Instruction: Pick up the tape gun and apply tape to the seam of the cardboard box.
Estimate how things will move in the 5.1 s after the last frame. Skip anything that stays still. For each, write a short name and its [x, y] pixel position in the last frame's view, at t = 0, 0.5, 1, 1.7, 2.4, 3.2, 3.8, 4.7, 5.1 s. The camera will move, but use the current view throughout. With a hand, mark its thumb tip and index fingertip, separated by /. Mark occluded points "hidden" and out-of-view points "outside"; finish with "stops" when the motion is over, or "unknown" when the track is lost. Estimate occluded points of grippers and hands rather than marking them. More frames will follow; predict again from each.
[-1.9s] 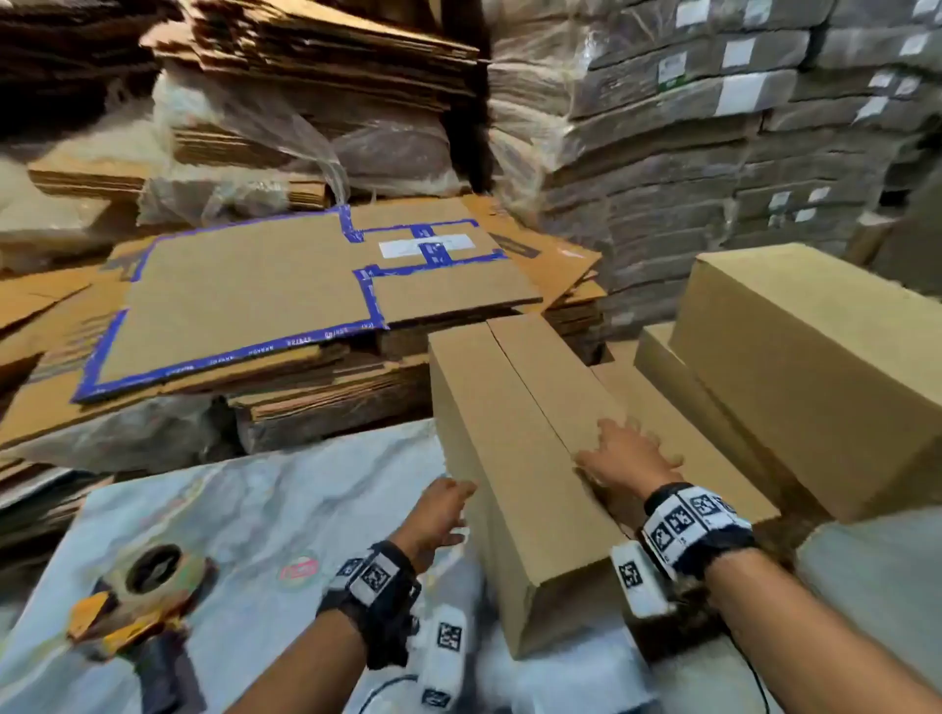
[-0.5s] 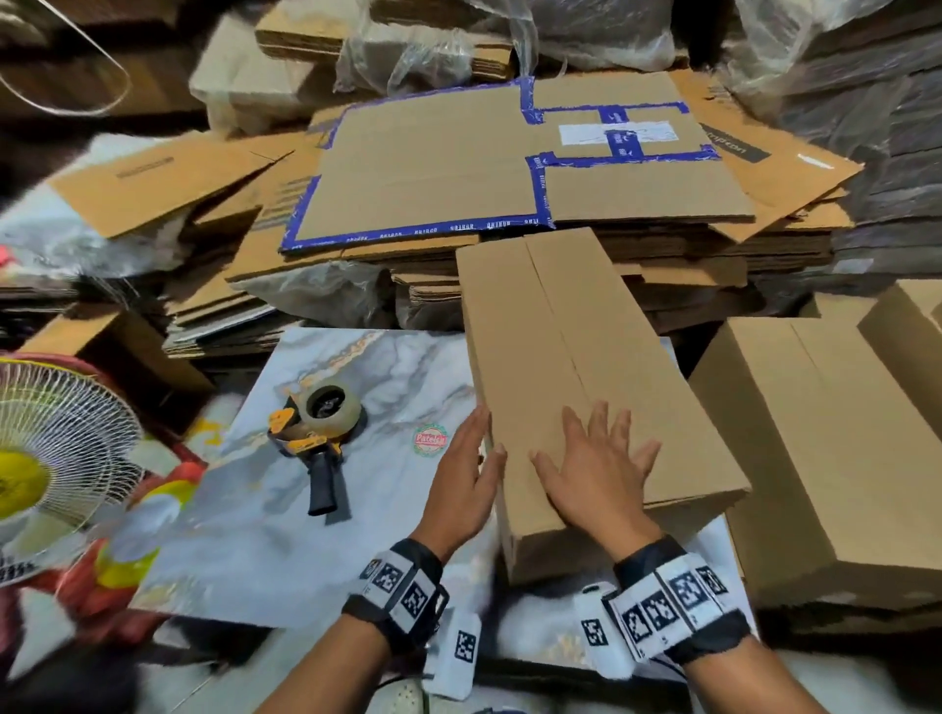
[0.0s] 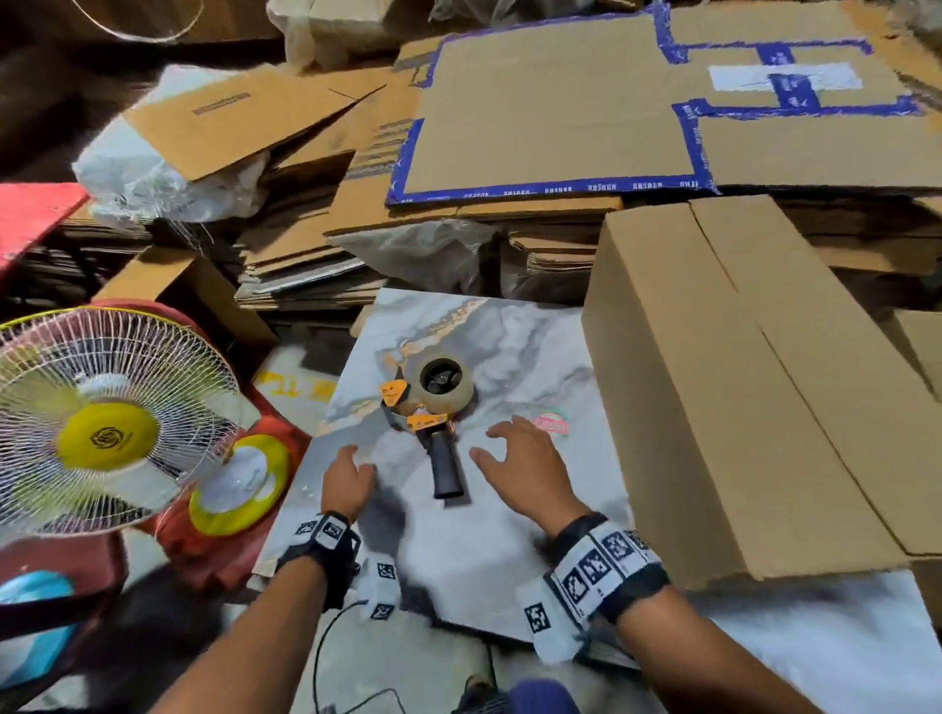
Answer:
long brown cardboard box: [751, 390] [751, 390] [751, 390] [703, 377] [649, 397] [641, 414] stops
orange and black tape gun with clear tape roll: [430, 412] [422, 407] [516, 306] [932, 386] [908, 325] [682, 275] [528, 264] [464, 261] [493, 263]
left hand: [365, 470]/[353, 454] [349, 491]/[344, 489] [444, 380]/[438, 364] [672, 255]/[637, 237] [536, 324]/[503, 312] [601, 261]/[634, 269] [483, 290]/[499, 289] [414, 291]/[423, 291] [415, 287]/[426, 268]
right hand: [473, 452]/[488, 436] [411, 441]/[422, 455] [495, 370]/[498, 368] [835, 439]/[833, 461] [884, 414]/[889, 410] [722, 369]/[736, 344] [560, 335]/[562, 338] [503, 315]/[507, 312] [530, 314]/[528, 316]

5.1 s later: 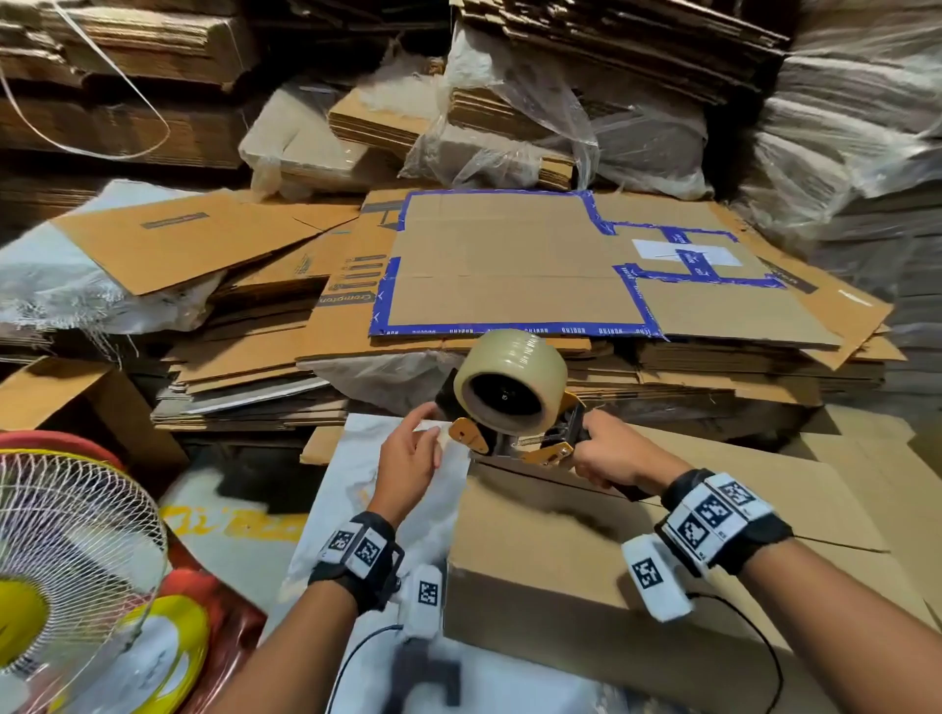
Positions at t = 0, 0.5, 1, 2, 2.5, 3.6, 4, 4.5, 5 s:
long brown cardboard box: [655, 559] [655, 559] [655, 559] [674, 549] [633, 542] [630, 553] [622, 549] [632, 555] [566, 519]
orange and black tape gun with clear tape roll: [515, 408] [519, 430] [526, 431] [562, 445] [529, 421] [652, 461] [657, 464] [716, 489] [639, 456]
left hand: [431, 429]/[446, 410] [448, 454]/[456, 434] [446, 452]/[452, 444] [515, 481]/[499, 457] [512, 473]/[482, 425] [565, 504]/[525, 440] [631, 528]/[585, 487] [641, 533]/[588, 460] [570, 492]/[524, 431]
right hand: [564, 461]/[562, 463] [564, 472]/[579, 473] [560, 475]/[570, 470] [614, 480]/[611, 472] [570, 464]/[575, 465] [700, 510]/[719, 513] [700, 510]/[721, 515] [770, 542]/[803, 557] [688, 505]/[706, 520]

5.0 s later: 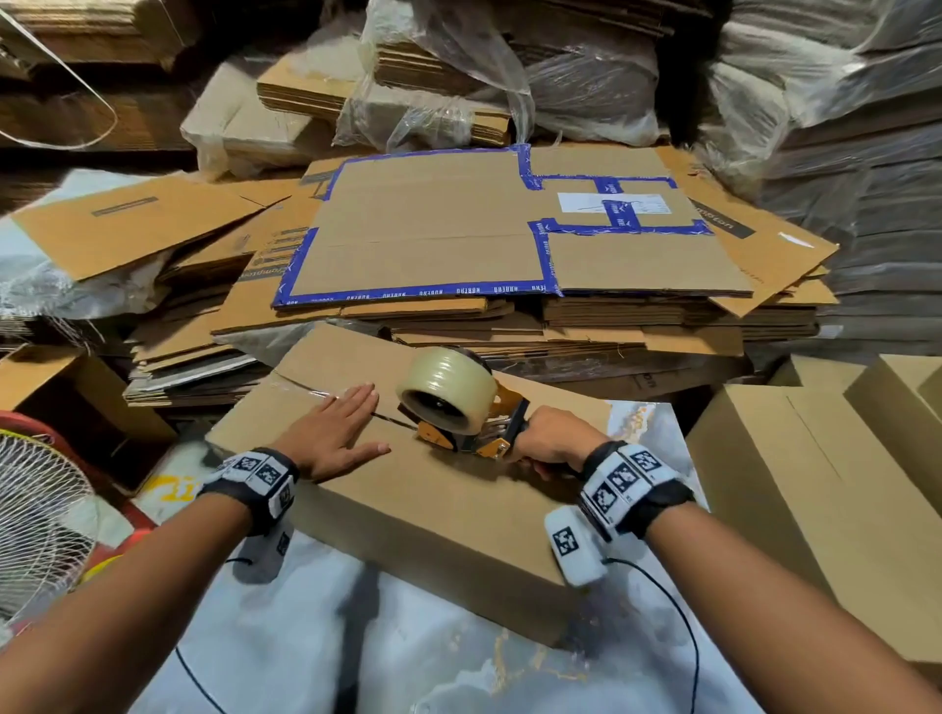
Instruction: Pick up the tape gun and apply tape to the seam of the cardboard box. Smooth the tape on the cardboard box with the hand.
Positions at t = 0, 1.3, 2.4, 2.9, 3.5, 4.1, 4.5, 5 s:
long brown cardboard box: [412, 471] [411, 466] [390, 452] [390, 455] [373, 448] [378, 441] [353, 459] [357, 450]
orange and black tape gun with clear tape roll: [459, 408] [518, 412] [556, 425] [612, 430] [592, 474] [571, 463] [612, 516] [615, 535]
left hand: [388, 444]/[378, 390] [483, 474]/[467, 418] [562, 499]/[510, 439] [583, 506]/[558, 439] [511, 500]/[500, 428] [512, 497]/[495, 431] [519, 492]/[487, 432] [519, 491]/[486, 433]
right hand: [503, 453]/[520, 467] [575, 467]/[586, 467] [613, 475]/[615, 478] [643, 488]/[656, 491] [613, 521]/[620, 504] [621, 517]/[618, 512] [601, 577]/[622, 584] [590, 560]/[599, 581]

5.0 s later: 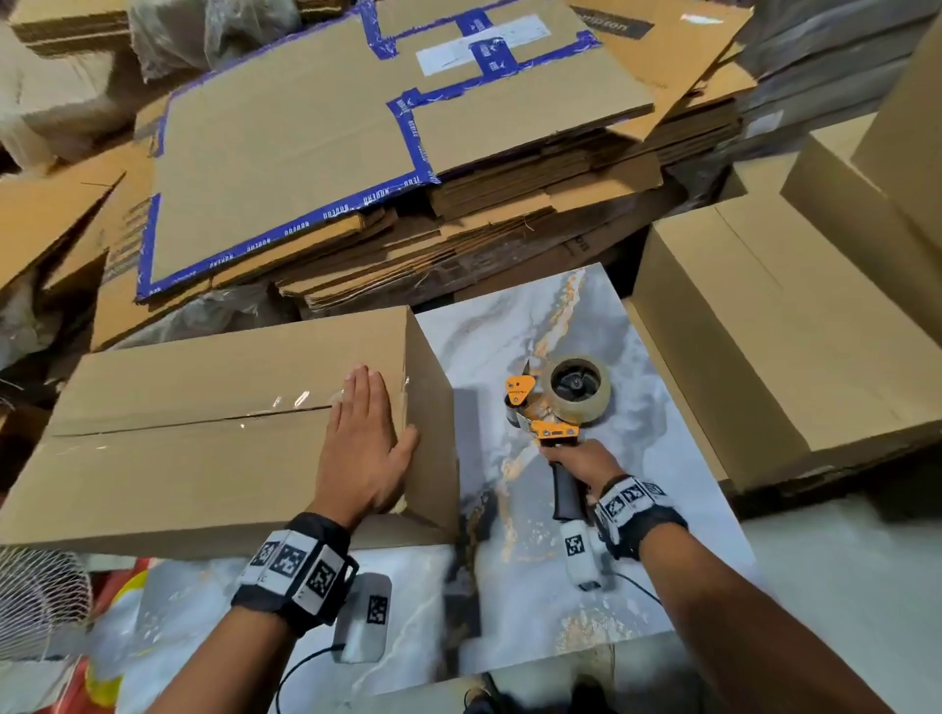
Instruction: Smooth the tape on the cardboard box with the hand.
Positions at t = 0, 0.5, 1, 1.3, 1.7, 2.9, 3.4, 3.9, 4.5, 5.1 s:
long brown cardboard box: [235, 434] [218, 438] [195, 442] [196, 443] [205, 455] [183, 481] stops
left hand: [411, 421]/[373, 369] [359, 425]/[352, 372] [360, 427]/[351, 374] [375, 429]/[362, 371] [379, 432]/[362, 376] [369, 429]/[335, 383] [329, 433]/[303, 385] [312, 469]/[296, 404] [260, 474]/[256, 415] [201, 475]/[184, 431]
right hand: [534, 451]/[553, 464] [392, 383]/[409, 358] [406, 356]/[419, 355] [394, 381]/[414, 346] [381, 381]/[404, 361] [378, 384]/[381, 366] [400, 388]/[406, 363] [359, 417]/[351, 371] [316, 426]/[347, 381] [272, 444]/[305, 400]

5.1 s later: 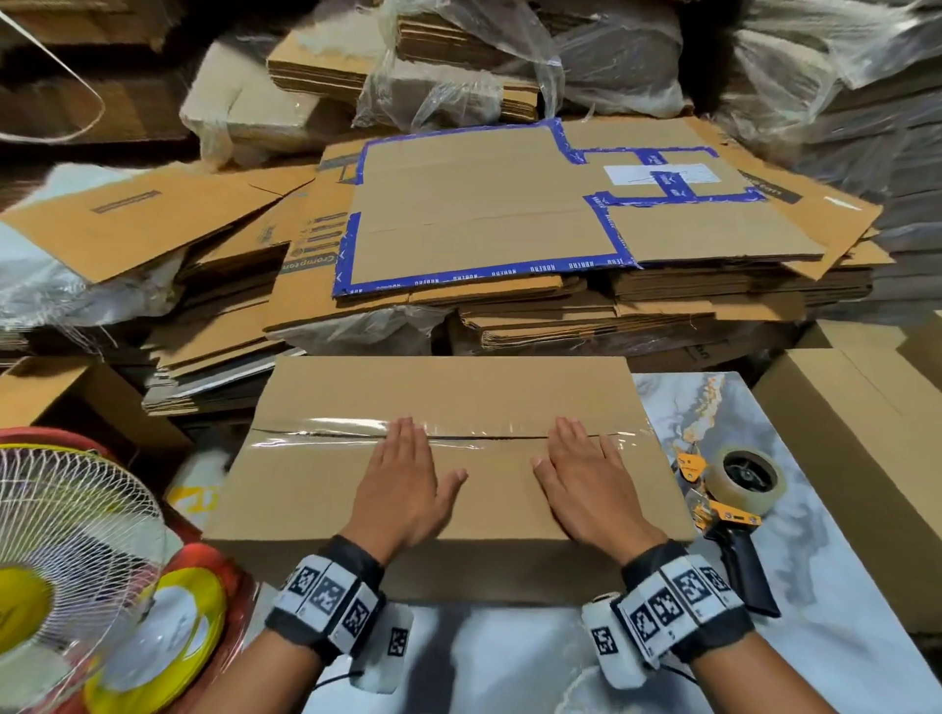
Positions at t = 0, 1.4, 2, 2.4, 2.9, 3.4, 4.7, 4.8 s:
left hand: [465, 468]/[423, 423] [597, 501]/[557, 428] [538, 479]/[512, 426] [475, 478]/[446, 426] [423, 475]/[395, 450] [471, 483]/[449, 424] [387, 464]/[328, 431] [399, 472]/[346, 429]
right hand: [537, 454]/[551, 422] [632, 416]/[628, 445] [561, 454]/[569, 420] [509, 467]/[515, 433] [486, 469]/[509, 426] [505, 461]/[510, 422] [484, 467]/[504, 423] [471, 463]/[491, 417]

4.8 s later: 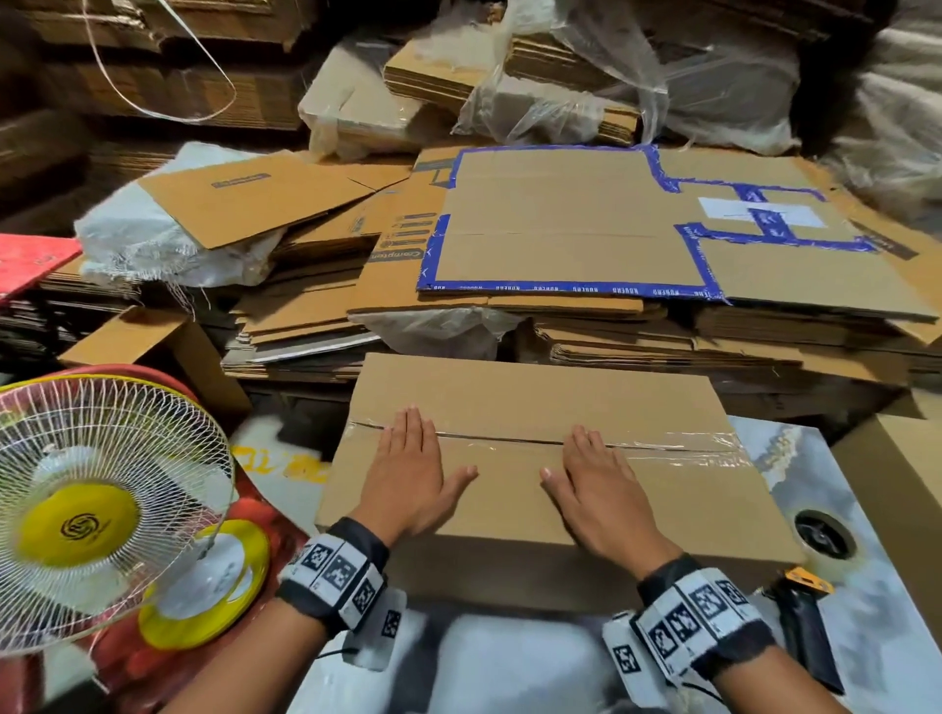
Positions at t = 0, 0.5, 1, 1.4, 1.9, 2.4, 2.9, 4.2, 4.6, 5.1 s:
left hand: [473, 462]/[425, 413] [441, 462]/[406, 411] [425, 433]/[369, 403] [389, 414]/[371, 448] [380, 418]/[365, 396] [495, 488]/[473, 430] stops
right hand: [545, 467]/[566, 427] [520, 464]/[537, 425] [521, 465]/[538, 425] [519, 463]/[538, 425] [518, 466]/[537, 427] [534, 457]/[539, 423] [558, 465]/[556, 433] [511, 473]/[521, 432] [565, 465]/[576, 435] [658, 440]/[721, 420]

